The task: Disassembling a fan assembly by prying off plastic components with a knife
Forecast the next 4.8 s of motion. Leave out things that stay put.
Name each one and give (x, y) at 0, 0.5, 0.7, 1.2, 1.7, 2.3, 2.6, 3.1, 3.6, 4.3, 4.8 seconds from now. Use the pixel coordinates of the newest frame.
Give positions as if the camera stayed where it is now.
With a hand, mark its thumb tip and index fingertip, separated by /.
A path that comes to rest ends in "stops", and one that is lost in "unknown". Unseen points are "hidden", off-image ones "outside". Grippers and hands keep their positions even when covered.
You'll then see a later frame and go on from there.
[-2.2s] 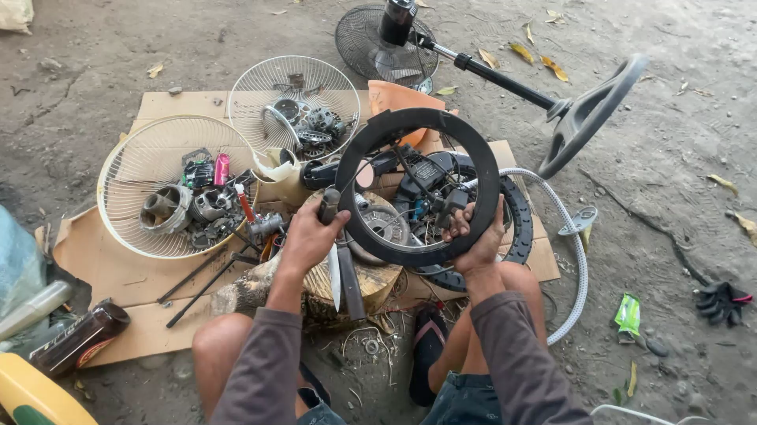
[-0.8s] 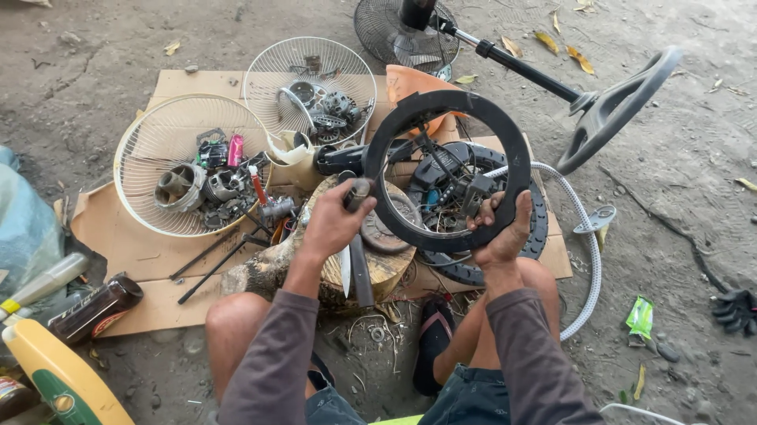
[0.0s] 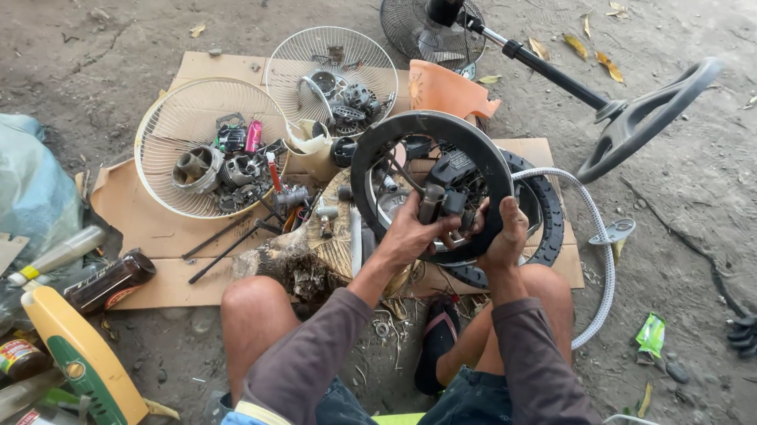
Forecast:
black ring light housing: (433, 188) (421, 192) (435, 192) (460, 178) (430, 194) (466, 191) (446, 198) (466, 194) (459, 194) (361, 201) (371, 187)
dark-handled screwdriver: (427, 198) (422, 200) (396, 221) (392, 198) (425, 203) (334, 164) (342, 177) (351, 217) (348, 231) (343, 252) (343, 252)
left hand: (465, 221)/(444, 201) (447, 221)/(420, 214) (403, 244)/(395, 240) (415, 214)/(409, 208) (434, 211)/(445, 189) (357, 170)/(336, 142) (355, 177)/(346, 170) (349, 240)/(335, 227) (343, 244)/(340, 239) (322, 208)/(326, 212) (293, 224)/(287, 229)
right hand: (515, 199)/(485, 209) (489, 208)/(467, 216) (480, 211)/(472, 219) (544, 201)/(510, 201) (487, 195)/(473, 201) (500, 187)/(492, 192) (482, 190)/(474, 196) (496, 183)/(490, 193) (487, 184)/(481, 193) (364, 237)/(374, 227) (398, 231)/(399, 213)

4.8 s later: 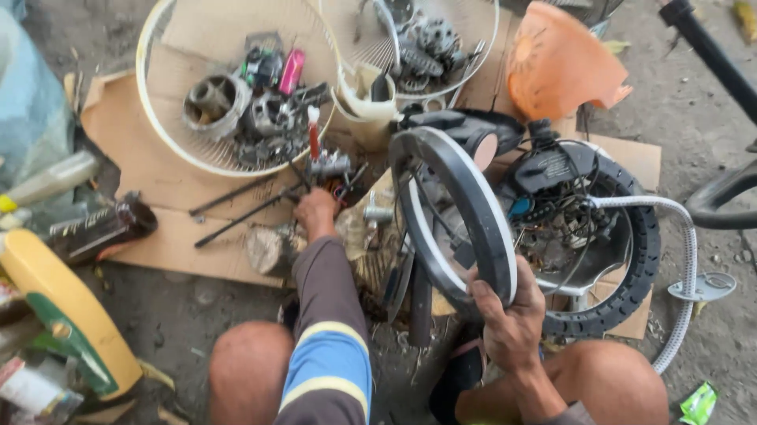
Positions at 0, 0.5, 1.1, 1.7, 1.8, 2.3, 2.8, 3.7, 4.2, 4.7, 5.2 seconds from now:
black ring light housing: (452, 218) (467, 224) (524, 227) (563, 231) (563, 227) (550, 220) (519, 256) (537, 228) (578, 214) (581, 220) (594, 222)
white plastic diffuser ring: (459, 214) (463, 226) (522, 230) (559, 237) (559, 232) (550, 220) (519, 256) (536, 218) (579, 209) (583, 216) (598, 215)
orange-handled pliers: (339, 190) (339, 190) (402, 195) (454, 206) (454, 202) (410, 184) (434, 182) (421, 170) (429, 193) (492, 218) (481, 232)
left hand: (331, 200)/(323, 203) (319, 185)/(314, 195) (412, 214)/(430, 216) (465, 268)/(461, 216) (457, 261)/(452, 209) (450, 232)/(437, 203) (459, 222)/(462, 210) (461, 211)/(437, 207) (488, 231)/(457, 213) (491, 246)/(487, 238) (462, 273)/(476, 251)
right hand: (477, 288)/(483, 264) (501, 265)/(517, 223) (571, 246)/(585, 221) (635, 258)/(642, 266) (640, 260)/(639, 267) (673, 281)/(631, 256) (568, 270)/(581, 245) (533, 280)/(539, 268) (594, 290)/(594, 248) (614, 277)/(620, 278) (651, 269)/(647, 278)

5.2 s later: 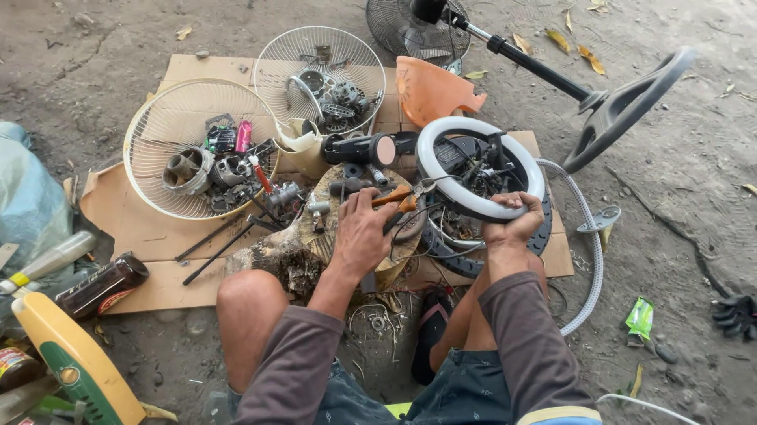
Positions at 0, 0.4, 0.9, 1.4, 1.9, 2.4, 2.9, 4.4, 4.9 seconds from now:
black ring light housing: (479, 175) (478, 174) (478, 162) (475, 175) (494, 161) (488, 164) (471, 165) (478, 147) (478, 149)
white plastic diffuser ring: (480, 169) (479, 168) (478, 157) (475, 168) (494, 155) (489, 159) (471, 160) (478, 144) (478, 146)
orange-handled pliers: (397, 198) (399, 196) (398, 198) (418, 219) (422, 222) (403, 234) (345, 226) stops
left hand: (390, 231)/(394, 210) (383, 212)/(394, 205) (388, 218)/(378, 197) (419, 234)/(397, 222) (416, 237)/(402, 227) (406, 253)/(397, 239) (357, 243)/(334, 224) (398, 317)/(390, 324) (380, 275)/(370, 279)
right hand: (526, 196)/(527, 204) (526, 196)/(527, 205) (528, 192)/(527, 198) (504, 187)/(508, 190) (519, 182)/(520, 194) (522, 183)/(522, 192) (510, 185)/(508, 191) (536, 187)/(532, 189) (536, 187)/(530, 191)

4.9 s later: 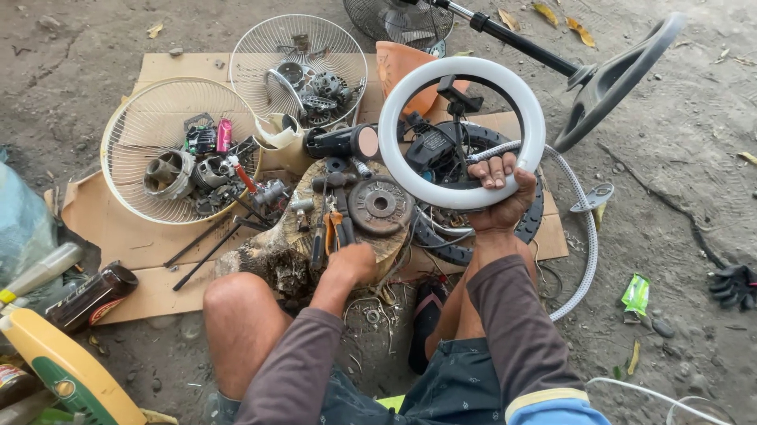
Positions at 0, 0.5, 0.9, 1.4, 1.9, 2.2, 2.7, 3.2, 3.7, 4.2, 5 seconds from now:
black ring light housing: (461, 136) (432, 150) (395, 167) (416, 178) (416, 205) (416, 206) (428, 199) (429, 193) (419, 190) (403, 191) (405, 190)
white plastic diffuser ring: (461, 133) (432, 149) (395, 165) (404, 178) (409, 203) (408, 204) (417, 198) (420, 193) (409, 190) (397, 192) (399, 193)
left hand: (373, 268)/(364, 273) (335, 188)/(343, 185) (359, 186)/(320, 166) (415, 224)/(403, 200) (400, 213)/(405, 204) (402, 216)/(403, 203) (380, 218)/(376, 221) (353, 245)/(332, 231) (332, 249)/(313, 245) (322, 244)/(310, 241) (307, 229)/(302, 235)
right hand: (521, 172)/(516, 176) (504, 184)/(493, 190) (492, 168)/(458, 189) (465, 170)/(417, 186) (448, 167)/(410, 190) (449, 168)/(411, 190) (454, 165)/(424, 178) (454, 167)/(434, 177) (427, 171)/(423, 177) (415, 175)/(410, 187) (406, 183)/(417, 178)

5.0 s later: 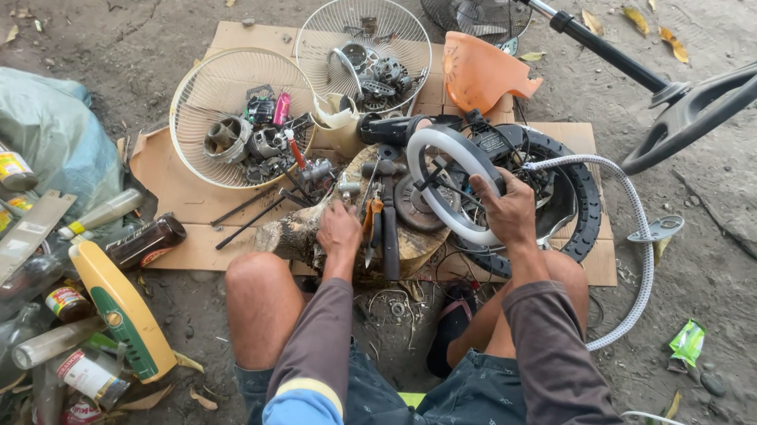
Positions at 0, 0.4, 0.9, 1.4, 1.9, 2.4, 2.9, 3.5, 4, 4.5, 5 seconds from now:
black ring light housing: (462, 184) (455, 186) (459, 185) (462, 189) (481, 183) (473, 189) (470, 183) (480, 178) (460, 189) (463, 184) (466, 189)
white plastic diffuser ring: (455, 187) (448, 192) (453, 193) (455, 195) (474, 188) (468, 196) (463, 190) (469, 182) (445, 197) (440, 209) (443, 199)
black T-handle wrench: (253, 221) (253, 221) (253, 236) (272, 200) (337, 197) (550, 187) (532, 189) (505, 181) (470, 175) (457, 171) (437, 176)
left hand: (351, 207)/(345, 211) (304, 204)/(300, 204) (296, 215)/(286, 214) (283, 187)/(278, 194) (400, 178)/(391, 185) (457, 223)/(464, 197) (453, 219)/(456, 194) (496, 215)/(464, 208) (483, 202)/(458, 198) (497, 208)/(456, 195) (477, 192)/(449, 179)
right hand: (466, 178)/(477, 173) (458, 192)/(468, 182) (473, 207)/(478, 190) (471, 208)/(481, 190) (483, 189)/(499, 167) (480, 202)/(495, 187) (479, 197)/(498, 180) (466, 207)/(490, 196) (457, 223)/(469, 204) (477, 208)/(470, 204) (477, 207)/(466, 204)

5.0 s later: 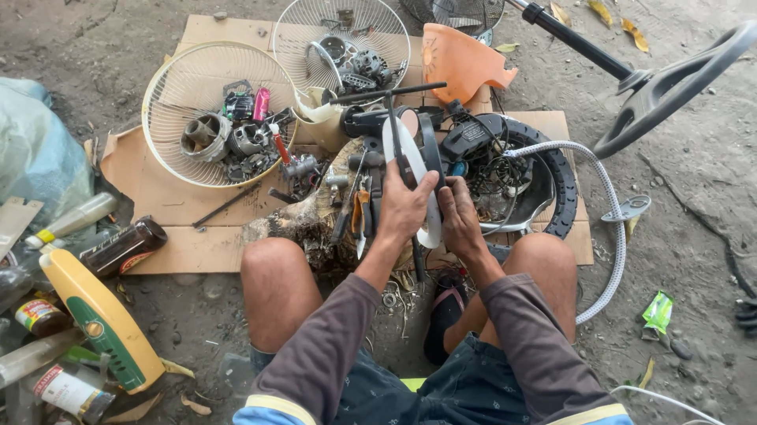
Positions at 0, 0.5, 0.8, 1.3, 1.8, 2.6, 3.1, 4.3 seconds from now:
black ring light housing: (433, 171) (465, 181) (485, 173) (495, 184) (489, 178) (484, 140) (476, 143) (492, 139)
white plastic diffuser ring: (410, 181) (395, 176) (385, 179) (403, 169) (420, 158) (397, 129) (431, 158) (407, 94)
black T-handle wrench: (396, 144) (403, 139) (394, 135) (381, 132) (341, 123) (284, 119) (322, 130) (333, 142)
left hand: (442, 172)/(416, 161) (457, 173)/(425, 162) (449, 179)/(419, 164) (425, 191)/(418, 163) (363, 173)/(361, 156) (312, 150)/(324, 147) (338, 163)/(349, 158) (340, 153)/(351, 157)
right hand: (443, 187)/(433, 186) (451, 180)/(431, 192) (448, 173)/(440, 195) (540, 158)/(509, 172) (505, 164)/(505, 166) (565, 163)/(535, 167) (565, 160)/(529, 171) (581, 187)/(539, 177)

